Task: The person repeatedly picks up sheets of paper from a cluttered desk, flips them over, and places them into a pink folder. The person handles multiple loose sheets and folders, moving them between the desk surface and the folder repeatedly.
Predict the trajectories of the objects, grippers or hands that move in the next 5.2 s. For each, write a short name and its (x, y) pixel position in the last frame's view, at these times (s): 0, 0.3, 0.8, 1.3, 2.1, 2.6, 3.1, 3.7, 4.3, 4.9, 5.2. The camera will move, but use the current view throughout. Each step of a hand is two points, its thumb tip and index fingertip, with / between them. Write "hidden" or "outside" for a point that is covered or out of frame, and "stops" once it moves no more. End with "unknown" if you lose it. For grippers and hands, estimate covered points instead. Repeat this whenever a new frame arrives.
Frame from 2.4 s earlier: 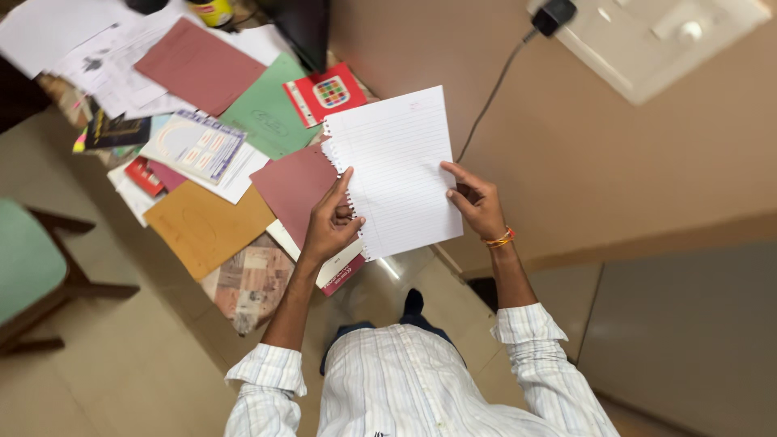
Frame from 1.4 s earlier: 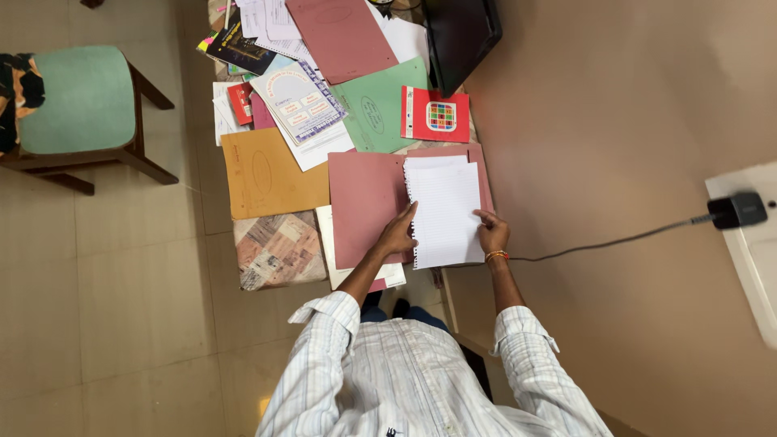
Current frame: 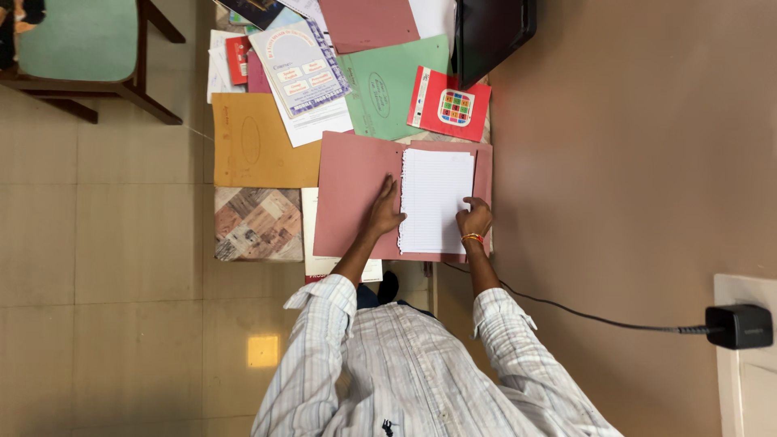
lined notebook sheet: (436, 203) (453, 124) stops
left hand: (408, 212)/(397, 170) (389, 199)/(375, 172) (203, 233)/(226, 178) outside outside outside outside outside outside outside outside
right hand: (467, 210)/(466, 197) (447, 182)/(445, 172) (421, 151)/(396, 121) (213, 59)/(182, 23) outside outside outside outside outside outside outside

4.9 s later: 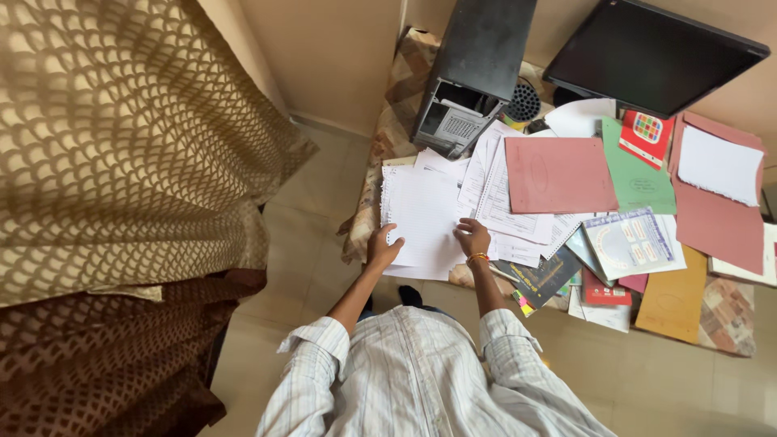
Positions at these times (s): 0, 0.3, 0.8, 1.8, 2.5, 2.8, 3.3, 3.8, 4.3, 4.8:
lined notebook sheet: (424, 221) (428, 219) (445, 211) (644, 293) outside outside outside outside outside outside
left hand: (405, 236)/(396, 221) (401, 236)/(397, 222) (415, 238)/(405, 212) (671, 352)/(695, 311) outside outside outside outside outside outside
right hand: (453, 228)/(461, 216) (447, 227)/(455, 225) (475, 226)/(479, 225) (724, 378)/outside outside outside outside outside outside outside

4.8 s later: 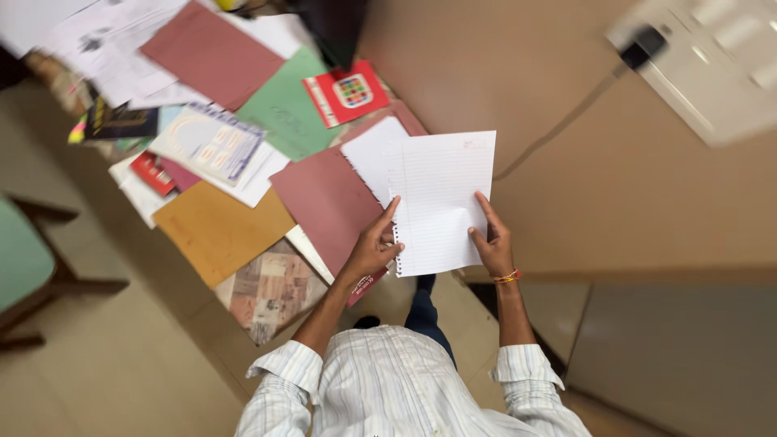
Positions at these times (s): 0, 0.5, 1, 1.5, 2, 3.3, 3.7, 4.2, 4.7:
lined notebook sheet: (442, 203) (391, 184) (380, 190) (383, 198) (379, 192) (363, 137) stops
left hand: (401, 249)/(396, 200) (389, 219)/(367, 182) (378, 218)/(355, 190) (378, 216)/(357, 189) (370, 214)/(346, 193) (18, 402)/(23, 341) outside outside outside
right hand: (470, 231)/(479, 196) (432, 177)/(419, 148) (418, 184)/(402, 159) (418, 187)/(399, 164) (413, 185)/(397, 166) (228, 198)/(194, 194) (90, 137)/(63, 131) outside outside

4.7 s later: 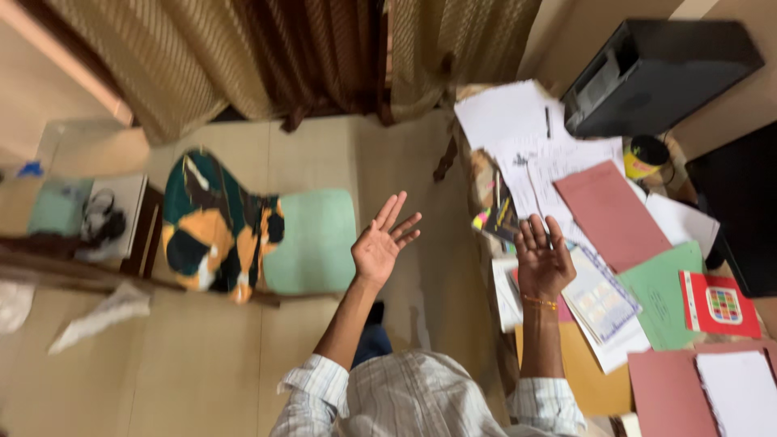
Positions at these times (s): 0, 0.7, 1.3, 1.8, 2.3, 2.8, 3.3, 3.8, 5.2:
lined notebook sheet: (500, 117) (500, 117) (500, 117) (500, 124) (499, 128) (503, 127) (502, 138) (521, 149) (562, 399)
left hand: (372, 219)/(394, 194) (395, 42)/(420, 41) (481, 10)/(498, 17) (499, 45)/(506, 60) (499, 59)/(505, 73) (500, 55)/(510, 64) (497, 69)/(508, 70) (513, 15)/(535, 33) (569, 320)/(639, 345)
right hand: (566, 237)/(550, 217) (534, 110)/(531, 104) (561, 81)/(558, 85) (521, 97)/(526, 105) (515, 96)/(518, 103) (533, 93)/(534, 99) (539, 85)/(545, 85) (528, 105)/(537, 108) (524, 390)/(558, 412)

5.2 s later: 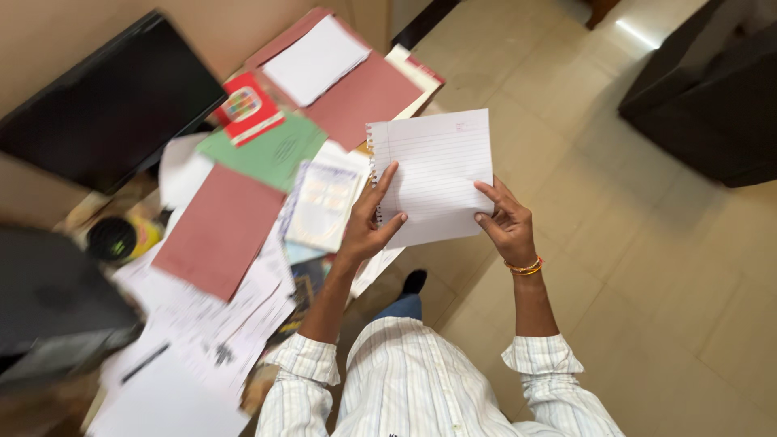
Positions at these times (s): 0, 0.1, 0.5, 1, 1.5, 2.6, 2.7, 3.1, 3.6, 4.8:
lined notebook sheet: (431, 178) (452, 160) (533, 62) outside outside (331, 21) (331, 34) (328, 73) (327, 82) (267, 89)
left hand: (404, 220)/(393, 166) (427, 192)/(420, 137) (514, 79)/(517, 22) outside outside outside outside (370, 23)/(344, 35) (376, 28)/(350, 46) outside/(478, 27)
right hand: (477, 215)/(478, 187) (496, 197)/(498, 172) (575, 91)/(576, 74) outside outside outside outside (337, 1)/(323, 6) (332, 6)/(320, 16) outside

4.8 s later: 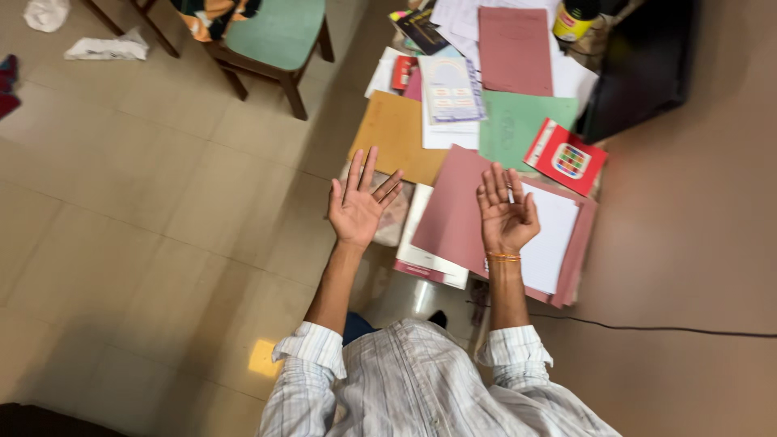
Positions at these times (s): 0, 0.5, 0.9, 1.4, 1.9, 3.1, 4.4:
left hand: (332, 178)/(360, 150) (229, 50)/(267, 28) outside outside outside outside outside
right hand: (531, 194)/(511, 171) (457, 100)/(444, 74) (439, 16)/outside outside outside outside outside

